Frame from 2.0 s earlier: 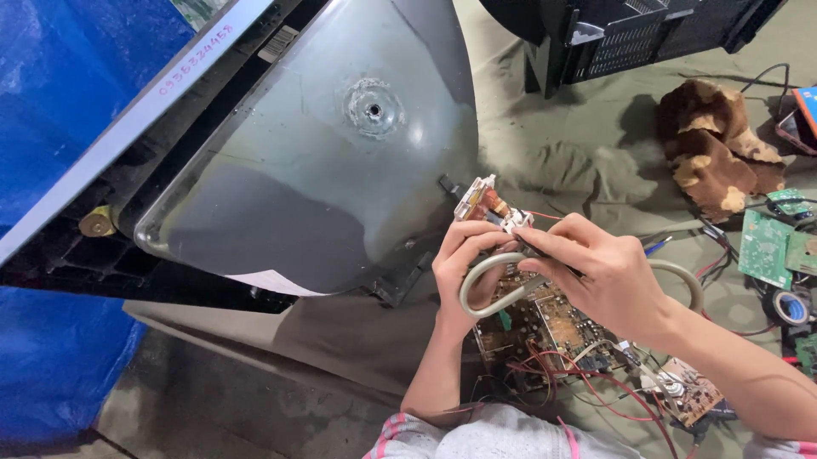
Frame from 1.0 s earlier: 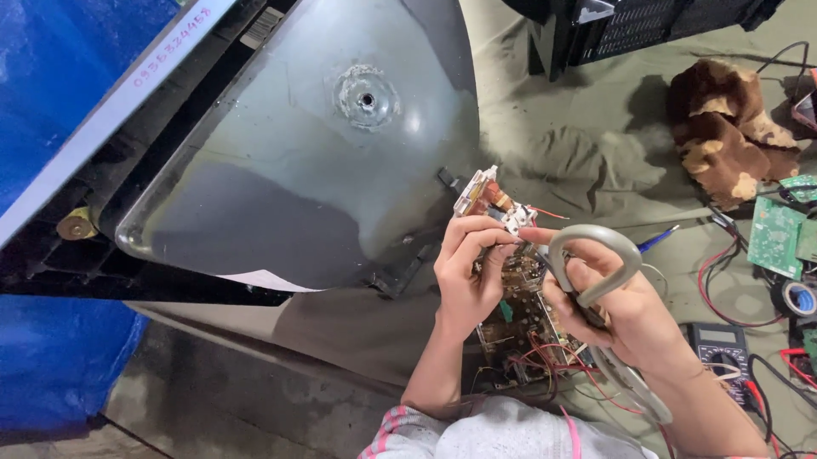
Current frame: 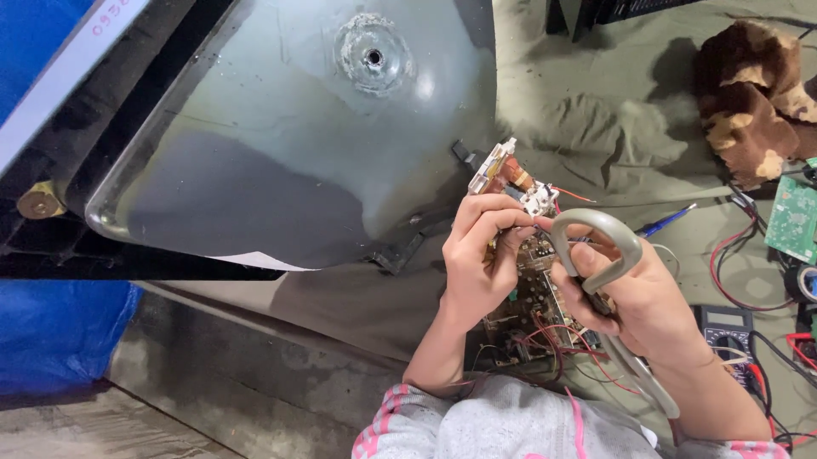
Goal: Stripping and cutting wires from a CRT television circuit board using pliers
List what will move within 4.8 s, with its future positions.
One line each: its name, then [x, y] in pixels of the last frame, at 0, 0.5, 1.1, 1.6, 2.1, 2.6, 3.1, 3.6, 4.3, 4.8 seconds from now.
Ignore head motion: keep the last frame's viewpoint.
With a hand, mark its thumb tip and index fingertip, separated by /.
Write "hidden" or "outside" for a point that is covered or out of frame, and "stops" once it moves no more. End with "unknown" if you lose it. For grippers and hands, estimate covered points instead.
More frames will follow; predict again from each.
left hand: [518, 231]/[527, 221] [517, 230]/[528, 221] [517, 231]/[529, 222] [525, 235]/[529, 227] [536, 241]/[538, 232] [532, 231]/[534, 235] [521, 216]/[529, 242] [532, 233]/[525, 226] [526, 232]/[543, 228] [520, 229]/[543, 229]
right hand: [581, 250]/[553, 236] [581, 251]/[552, 237] [581, 253]/[553, 235] [587, 251]/[554, 236] [583, 253]/[554, 247] [587, 254]/[554, 246] [594, 252]/[558, 239] [595, 252]/[555, 234] [595, 260]/[562, 237] [584, 265]/[562, 234]

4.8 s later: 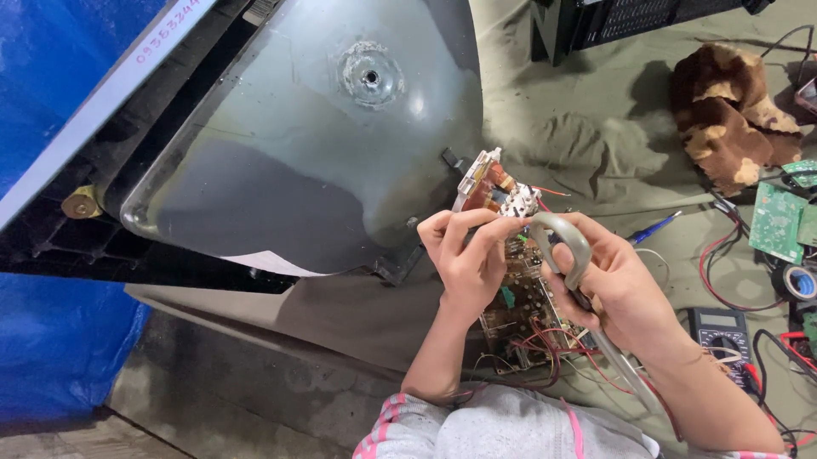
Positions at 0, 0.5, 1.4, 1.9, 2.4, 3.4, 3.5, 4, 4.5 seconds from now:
large scissors with grey loop handles: [585, 302] [566, 306] [586, 298] [582, 300] [576, 302] [573, 303] [575, 301] [581, 300] [574, 306]
left hand: [503, 224]/[522, 222] [511, 233]/[518, 222] [500, 230]/[519, 224] [500, 230]/[517, 222] [506, 243]/[509, 233] [509, 235]/[511, 231] [506, 236]/[510, 233] [523, 243]/[505, 233] [511, 238]/[505, 231]
right hand: [560, 252]/[542, 228] [541, 269]/[529, 223] [572, 249]/[547, 245] [571, 248]/[532, 230] [561, 256]/[524, 233] [553, 253]/[521, 237] [554, 252]/[521, 238] [565, 248]/[534, 239] [560, 253]/[529, 235]

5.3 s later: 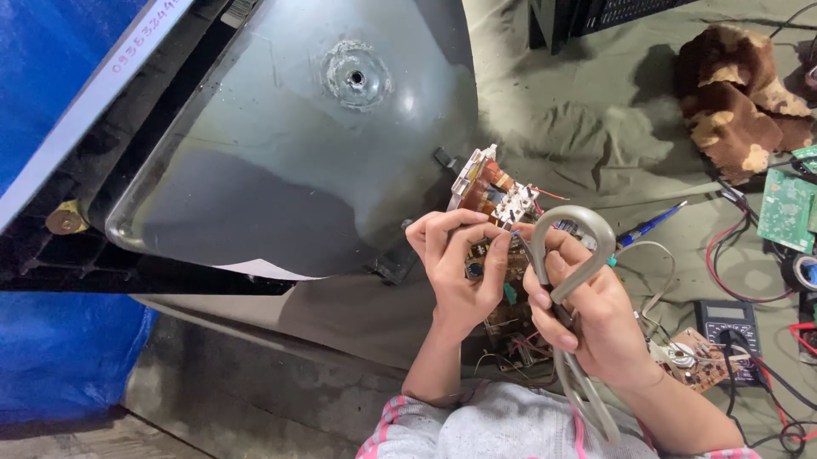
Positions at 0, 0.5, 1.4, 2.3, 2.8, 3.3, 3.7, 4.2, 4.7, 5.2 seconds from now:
large scissors with grey loop handles: [564, 312] [562, 312] [524, 375] [547, 381] [553, 364] [571, 359] [603, 374] [581, 347] [560, 320] [563, 316]
left hand: [506, 239]/[501, 235] [510, 237]/[505, 233] [445, 337]/[501, 341] [498, 391]/[508, 372] [493, 392]/[496, 363] [505, 393]/[454, 336] outside/[512, 384] [501, 282]/[486, 262] [513, 245]/[518, 244] [509, 243]/[520, 243]
right hand: [556, 257]/[521, 230] [555, 260]/[529, 232] [523, 357]/[552, 278] [573, 389]/[579, 373] [576, 362]/[604, 340] [590, 364]/[594, 350] [549, 399]/[585, 329] [557, 365]/[558, 354] [548, 345]/[561, 358] [551, 339]/[566, 350]

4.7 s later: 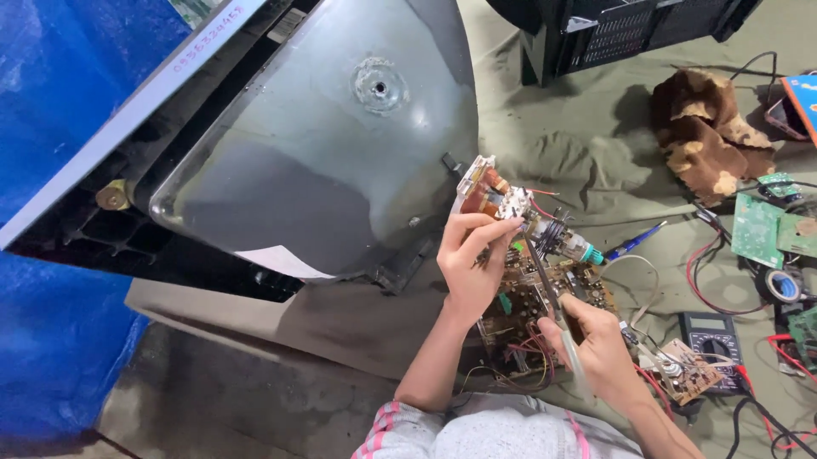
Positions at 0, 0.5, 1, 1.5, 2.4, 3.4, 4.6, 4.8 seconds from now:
right hand: [544, 326]/[555, 338] [546, 322]/[560, 333] [544, 318]/[574, 319] [542, 312]/[579, 309] [541, 321]/[557, 334] [531, 343]/[553, 310] [534, 334]/[588, 311] [536, 334]/[587, 309]

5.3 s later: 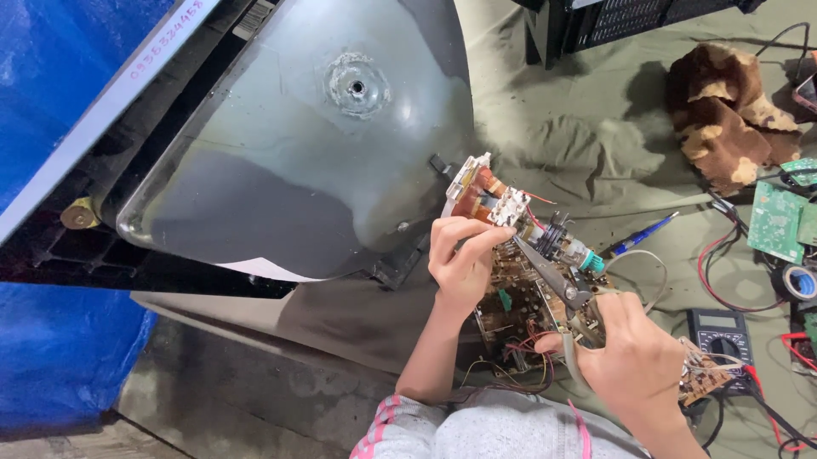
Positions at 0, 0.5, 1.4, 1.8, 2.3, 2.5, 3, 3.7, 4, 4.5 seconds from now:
large scissors with grey loop handles: [572, 301] [571, 301] [570, 304] [570, 304] [570, 302] [570, 301] [573, 305] [567, 317] [554, 312] [553, 312]
left hand: [504, 236]/[509, 230] [504, 235]/[509, 229] [506, 233]/[511, 231] [505, 234]/[511, 231] [501, 232]/[511, 229] [499, 231]/[508, 230] [501, 231]/[505, 230] [498, 245]/[493, 234] [500, 246]/[497, 234] [507, 245]/[508, 236]
right hand: [538, 338]/[599, 305] [549, 338]/[592, 310] [545, 343]/[582, 333] [541, 343]/[586, 328] [542, 328]/[594, 321] [542, 326]/[599, 324] [550, 344]/[576, 330] [539, 346]/[562, 332] [520, 345]/[562, 320] [525, 339]/[551, 324]

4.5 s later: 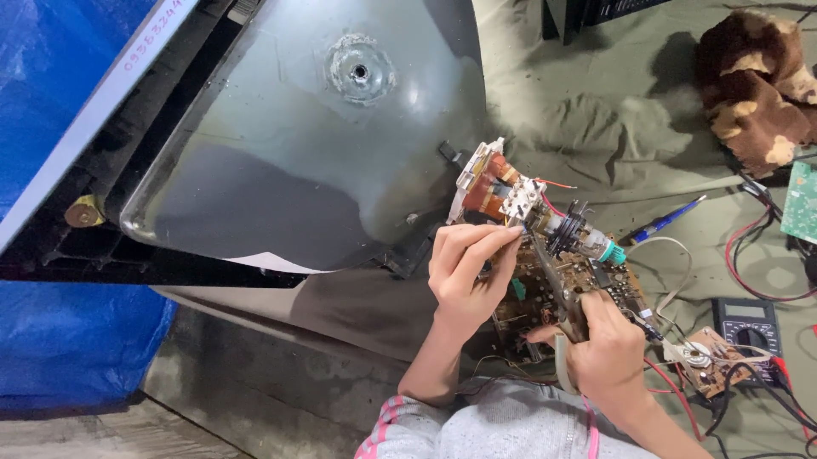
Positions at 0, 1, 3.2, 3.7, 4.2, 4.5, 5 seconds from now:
large scissors with grey loop handles: [566, 306] [565, 295] [649, 286] [729, 257] [733, 226] [749, 228] [722, 246]
right hand: [535, 333]/[563, 318] [529, 317]/[579, 311] [608, 289]/[650, 320] [698, 272]/[720, 278] [716, 259]/[740, 248] [739, 263]/[763, 252] [718, 263]/[732, 263]

